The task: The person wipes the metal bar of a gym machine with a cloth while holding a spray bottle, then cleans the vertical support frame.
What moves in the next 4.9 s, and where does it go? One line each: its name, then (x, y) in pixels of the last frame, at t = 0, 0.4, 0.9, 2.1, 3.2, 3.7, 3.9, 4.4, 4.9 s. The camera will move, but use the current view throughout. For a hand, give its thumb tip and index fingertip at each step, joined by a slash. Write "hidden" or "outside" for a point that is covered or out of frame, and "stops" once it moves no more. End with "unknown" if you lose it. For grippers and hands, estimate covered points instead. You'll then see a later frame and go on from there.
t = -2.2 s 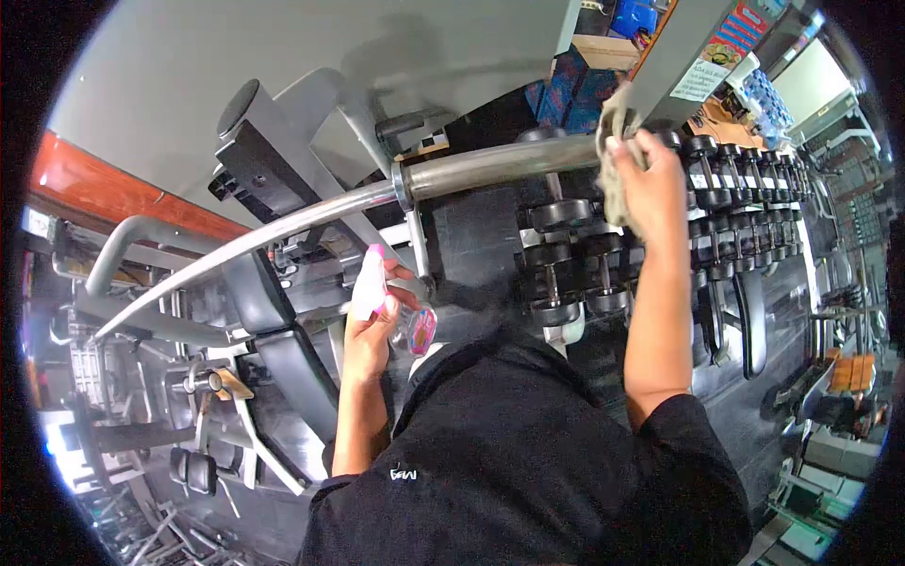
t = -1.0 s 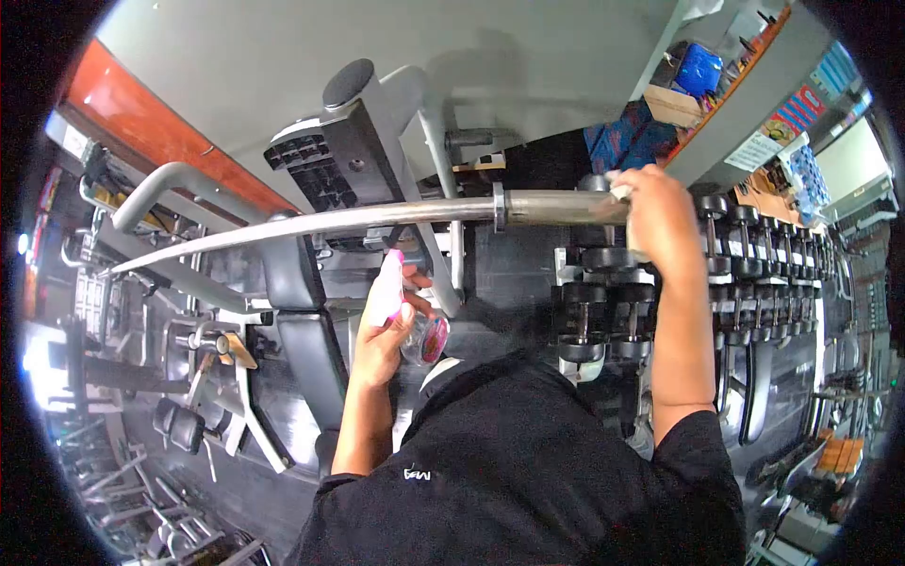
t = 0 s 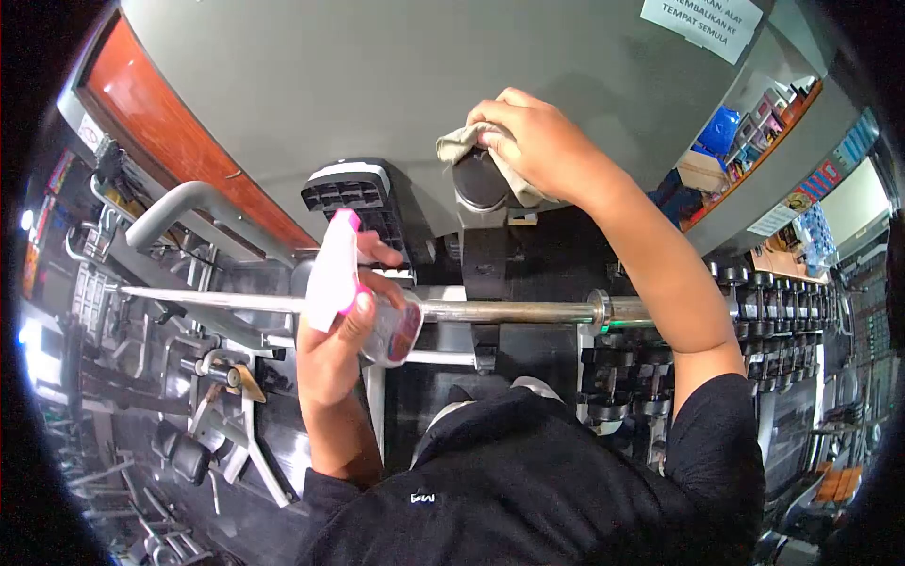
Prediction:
clear spray bottle with pink and white head: (359, 294) (412, 230) (421, 216) (522, 282) (582, 207) (569, 212) (560, 215) stops
beige cleaning cloth: (488, 153) (498, 185) (501, 176) (509, 178) (521, 172) (507, 150) (515, 154) (504, 148) (509, 168)
left hand: (371, 293)/(359, 222) (423, 205)/(408, 172) (441, 198)/(413, 165) (548, 289)/(482, 228) (608, 212)/(559, 181) (596, 217)/(554, 188) (584, 217)/(540, 194) stops
right hand: (488, 134)/(476, 126) (529, 188)/(507, 176) (529, 177)/(511, 161) (517, 191)/(510, 158) (534, 188)/(521, 156) (518, 154)/(509, 133) (526, 168)/(515, 143) (514, 153)/(506, 131) (522, 185)/(515, 160)

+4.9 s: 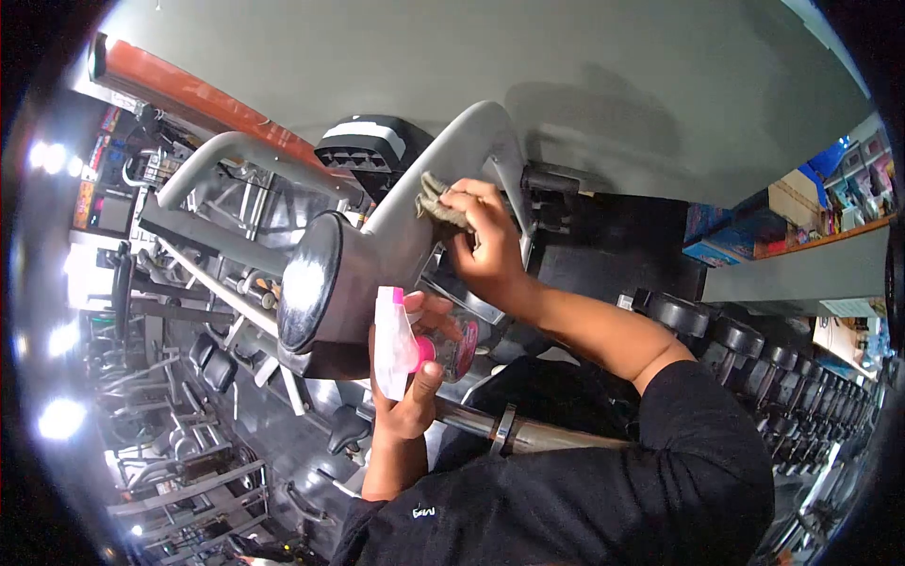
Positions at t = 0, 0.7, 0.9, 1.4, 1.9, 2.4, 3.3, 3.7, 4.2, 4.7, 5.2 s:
beige cleaning cloth: (441, 209) (505, 131) (476, 148) (508, 136) (503, 108) (484, 104) (466, 112) (447, 120) (432, 141) (471, 103) (391, 187)
right hand: (462, 230)/(446, 201) (502, 153)/(507, 129) (489, 169)/(482, 139) (511, 143)/(513, 127) (512, 127)/(509, 104) (512, 116)/(485, 97) (485, 125)/(464, 109) (477, 138)/(447, 117) (461, 150)/(435, 135) (497, 120)/(467, 106) (427, 199)/(388, 187)

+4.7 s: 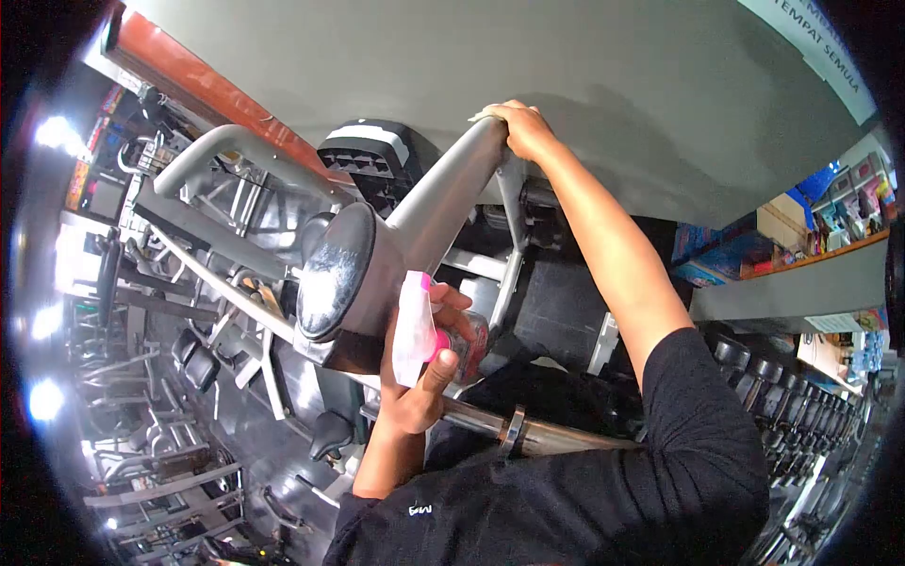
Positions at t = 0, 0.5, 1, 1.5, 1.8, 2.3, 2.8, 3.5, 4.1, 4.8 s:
clear spray bottle with pink and white head: (433, 335) (435, 338) (431, 338) (440, 338) (450, 338) (451, 339) (442, 337) (386, 434) (306, 493) (356, 484)
beige cleaning cloth: (485, 115) (417, 185) (465, 180) (478, 203) (519, 161) (489, 164) (517, 159) (416, 240) (432, 296) (403, 367)
left hand: (458, 358)/(438, 284) (460, 359)/(438, 287) (445, 356)/(427, 285) (462, 360)/(441, 289) (471, 361)/(449, 292) (467, 364)/(445, 291) (461, 362)/(440, 287) (397, 477)/(393, 354) (311, 513)/(314, 451) (366, 491)/(357, 443)
right hand: (508, 133)/(481, 117) (450, 200)/(414, 184) (487, 205)/(473, 188) (485, 205)/(479, 186) (521, 157)/(524, 151) (509, 185)/(494, 160) (518, 166)/(518, 156) (465, 276)/(434, 233) (434, 323)/(437, 268) (389, 356)/(392, 323)

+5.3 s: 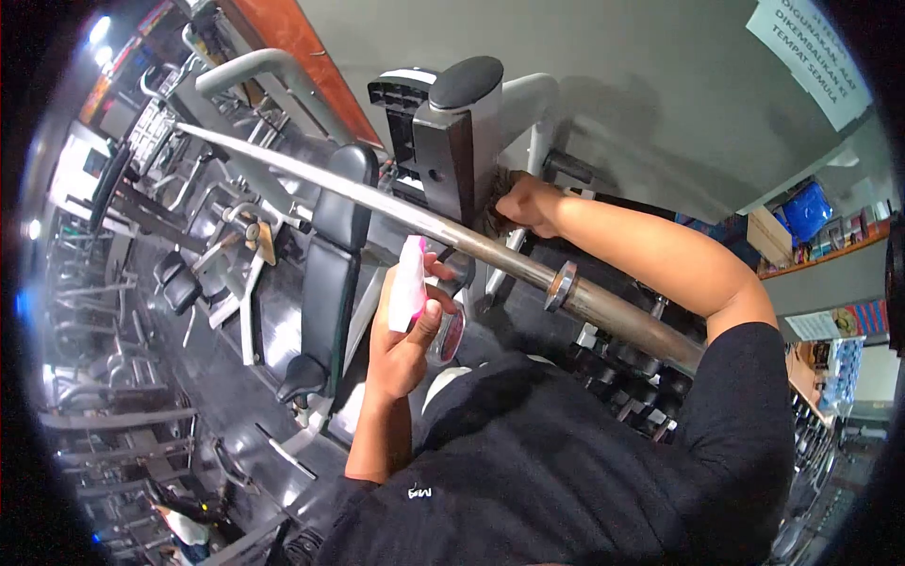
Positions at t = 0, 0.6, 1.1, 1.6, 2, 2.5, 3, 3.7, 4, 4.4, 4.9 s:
clear spray bottle with pink and white head: (426, 304) (360, 298) (251, 278) (226, 173) (237, 118) (257, 93) (289, 109) (296, 114) (293, 108) (293, 103) (283, 89)
beige cleaning cloth: (499, 202) (506, 187) (427, 138) (368, 42) (375, 87) (376, 137) (400, 158) (401, 156) (393, 139) (401, 153) (387, 127)
left hand: (438, 301)/(430, 255) (367, 299)/(371, 252) (251, 284)/(268, 242) (226, 177)/(244, 126) (236, 114)/(256, 79) (255, 102)/(277, 69) (291, 121)/(301, 86) (300, 131)/(304, 89) (297, 120)/(307, 87) (297, 113)/(311, 84) (284, 96)/(308, 69)
right hand: (499, 217)/(506, 215) (506, 155)/(495, 146) (431, 131)/(453, 93) (367, 62)/(376, 10) (400, 67)/(381, 66) (384, 129)/(395, 128) (409, 157)/(416, 158) (411, 154)/(417, 155) (401, 120)/(412, 127) (411, 157)/(418, 158) (395, 139)/(400, 135)

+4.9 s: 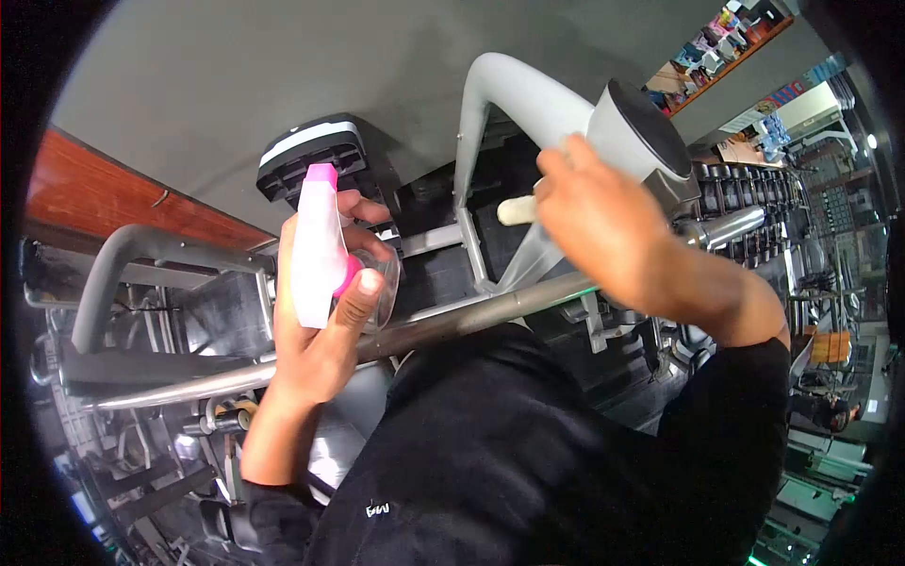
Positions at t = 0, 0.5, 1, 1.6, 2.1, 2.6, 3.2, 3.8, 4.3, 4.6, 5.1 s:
clear spray bottle with pink and white head: (341, 263) (405, 205) (345, 212) (326, 208) (331, 202) (331, 206) (330, 200) (325, 188) (322, 181) (319, 174) (313, 166)
beige cleaning cloth: (520, 209) (555, 190) (507, 236) (467, 108) (483, 134) (457, 93) (475, 140) (455, 113) (460, 124) (445, 99) (442, 82)
left hand: (382, 273)/(345, 191) (446, 229)/(438, 154) (366, 237)/(378, 184) (340, 234)/(358, 182) (345, 224)/(360, 175) (347, 226)/(362, 178) (345, 219)/(362, 176) (338, 205)/(351, 166) (335, 195)/(350, 159) (330, 184)/(345, 154) (325, 177)/(337, 146)
right hand: (566, 220)/(563, 212) (590, 203)/(594, 193) (538, 233)/(539, 233) (497, 113)/(496, 104) (516, 129)/(518, 122) (486, 90)/(487, 81) (498, 127)/(500, 120) (470, 106)/(471, 101) (481, 109)/(487, 97) (465, 87)/(467, 81) (462, 103)/(465, 97)

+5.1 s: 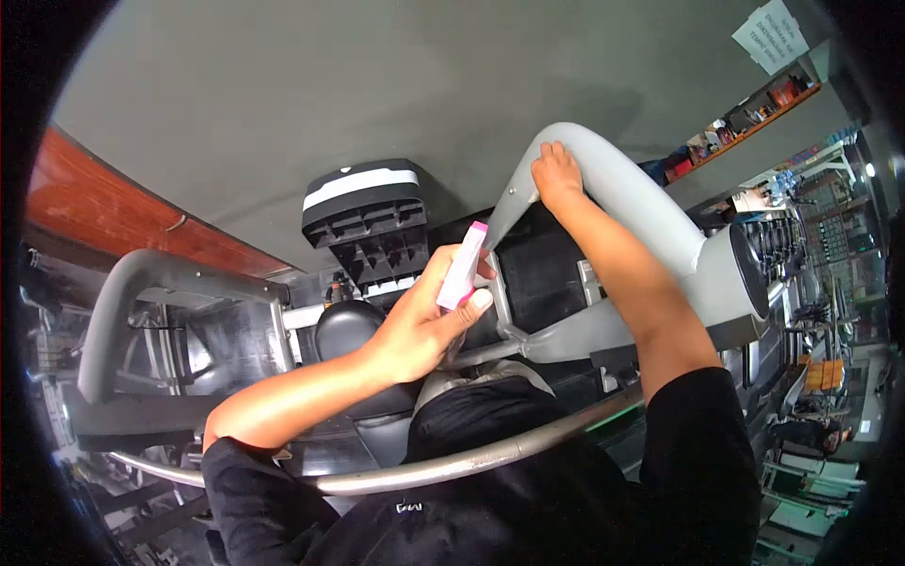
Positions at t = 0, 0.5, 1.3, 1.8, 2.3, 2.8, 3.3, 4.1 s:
clear spray bottle with pink and white head: (461, 277) (456, 274) (433, 255) (437, 254) (428, 249) (456, 278) (521, 343) (694, 502)
beige cleaning cloth: (534, 153) (531, 133) (550, 203) (516, 150) (500, 188) (523, 180) (584, 219) (667, 381)
left hand: (487, 300)/(485, 253) (482, 293)/(481, 251) (457, 272)/(453, 235) (462, 271)/(456, 234) (454, 261)/(449, 227) (486, 289)/(484, 237) (560, 348)/(560, 282) (720, 501)/(728, 429)
right hand: (544, 174)/(545, 167) (556, 138)/(558, 132) (524, 194)/(525, 189) (537, 139)/(541, 136) (514, 183)/(516, 181) (538, 161)/(538, 156) (617, 226)/(618, 208) (695, 360)/(691, 353)

